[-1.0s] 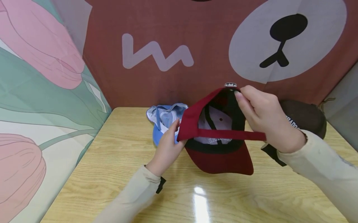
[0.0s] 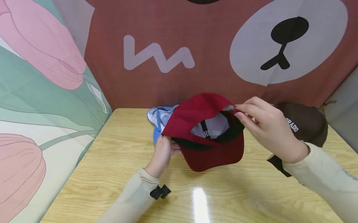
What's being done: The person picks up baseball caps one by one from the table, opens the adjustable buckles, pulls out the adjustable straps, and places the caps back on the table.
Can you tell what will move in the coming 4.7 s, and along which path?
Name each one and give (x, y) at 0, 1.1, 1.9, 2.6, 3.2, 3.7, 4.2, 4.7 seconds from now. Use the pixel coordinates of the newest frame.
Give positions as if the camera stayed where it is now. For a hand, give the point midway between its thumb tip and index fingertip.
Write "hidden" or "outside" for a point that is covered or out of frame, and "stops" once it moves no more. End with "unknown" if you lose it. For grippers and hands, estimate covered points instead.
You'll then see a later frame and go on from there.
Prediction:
dark red baseball cap: (207, 130) (208, 128) (230, 127) (229, 129) (226, 129) stops
left hand: (179, 133) (177, 130) (166, 133) (158, 141) (160, 143) stops
right hand: (237, 113) (239, 149) (249, 153) (242, 150) (238, 148) (238, 146) (249, 142) (263, 138)

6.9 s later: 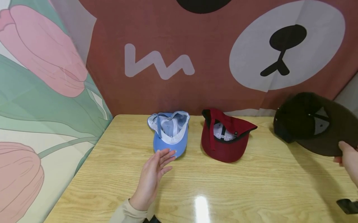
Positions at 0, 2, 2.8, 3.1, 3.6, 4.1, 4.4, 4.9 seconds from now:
dark brown baseball cap: (315, 124) (261, 120) (239, 132) (233, 134) (224, 134) (216, 136) (216, 135) (213, 131)
left hand: (166, 150) (190, 154) (201, 142) (192, 139) (186, 137) (184, 132) (185, 130) (194, 135)
right hand: (345, 139) (294, 146) (278, 157) (272, 158) (257, 169) (251, 163) (246, 142) (243, 116)

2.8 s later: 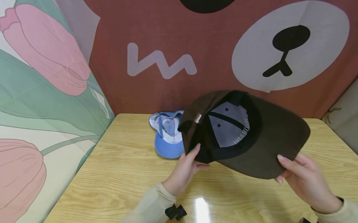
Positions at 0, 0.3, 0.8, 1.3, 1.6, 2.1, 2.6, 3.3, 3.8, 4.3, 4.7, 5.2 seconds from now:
dark brown baseball cap: (241, 133) (235, 134) (226, 134) (218, 135) (218, 135) (215, 131) (222, 132) (245, 126) (243, 128) (238, 130) (236, 132) (217, 140)
left hand: (203, 142) (194, 139) (188, 136) (186, 131) (187, 130) (196, 134) (206, 142) (203, 143) (217, 141) (221, 140) (216, 138) (207, 123)
right hand: (280, 158) (274, 158) (258, 170) (252, 163) (248, 142) (245, 116) (246, 113) (258, 113) (256, 120) (246, 126) (239, 126) (229, 126)

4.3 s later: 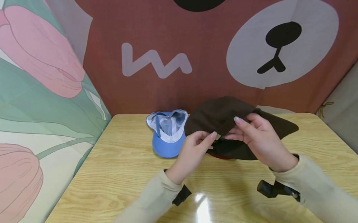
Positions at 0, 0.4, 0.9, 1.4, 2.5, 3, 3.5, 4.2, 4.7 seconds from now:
dark brown baseball cap: (233, 127) (232, 129) (212, 138) (208, 139) (214, 156) (222, 168) (220, 160) (216, 156) (218, 158)
left hand: (217, 137) (212, 136) (203, 121) (201, 116) (217, 123) (214, 136) (210, 134) (213, 119) (214, 121)
right hand: (240, 123) (234, 123) (224, 123) (213, 116) (223, 125) (229, 134) (232, 129) (230, 124) (233, 122)

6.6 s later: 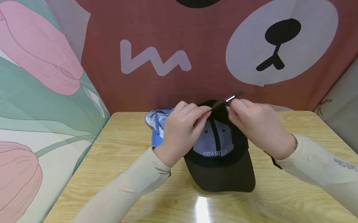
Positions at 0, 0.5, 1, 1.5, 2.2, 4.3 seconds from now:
dark brown baseball cap: (218, 147) (215, 146) (217, 147) (219, 147) (222, 142) (222, 136)
left hand: (212, 111) (210, 110) (211, 112) (209, 113) (204, 116) unknown
right hand: (234, 112) (234, 113) (236, 112) (238, 113) (245, 110) (246, 102)

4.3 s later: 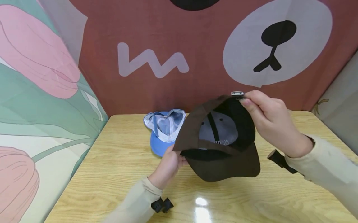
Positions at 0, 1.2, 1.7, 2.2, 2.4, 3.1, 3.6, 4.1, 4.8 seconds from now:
dark brown baseball cap: (219, 138) (209, 136) (211, 136) (214, 139) (216, 140) (244, 131) (262, 126) (273, 126) (282, 127)
right hand: (243, 103) (243, 137) (243, 159) (243, 167) (243, 166) (263, 161) (276, 158) (286, 158) (292, 157)

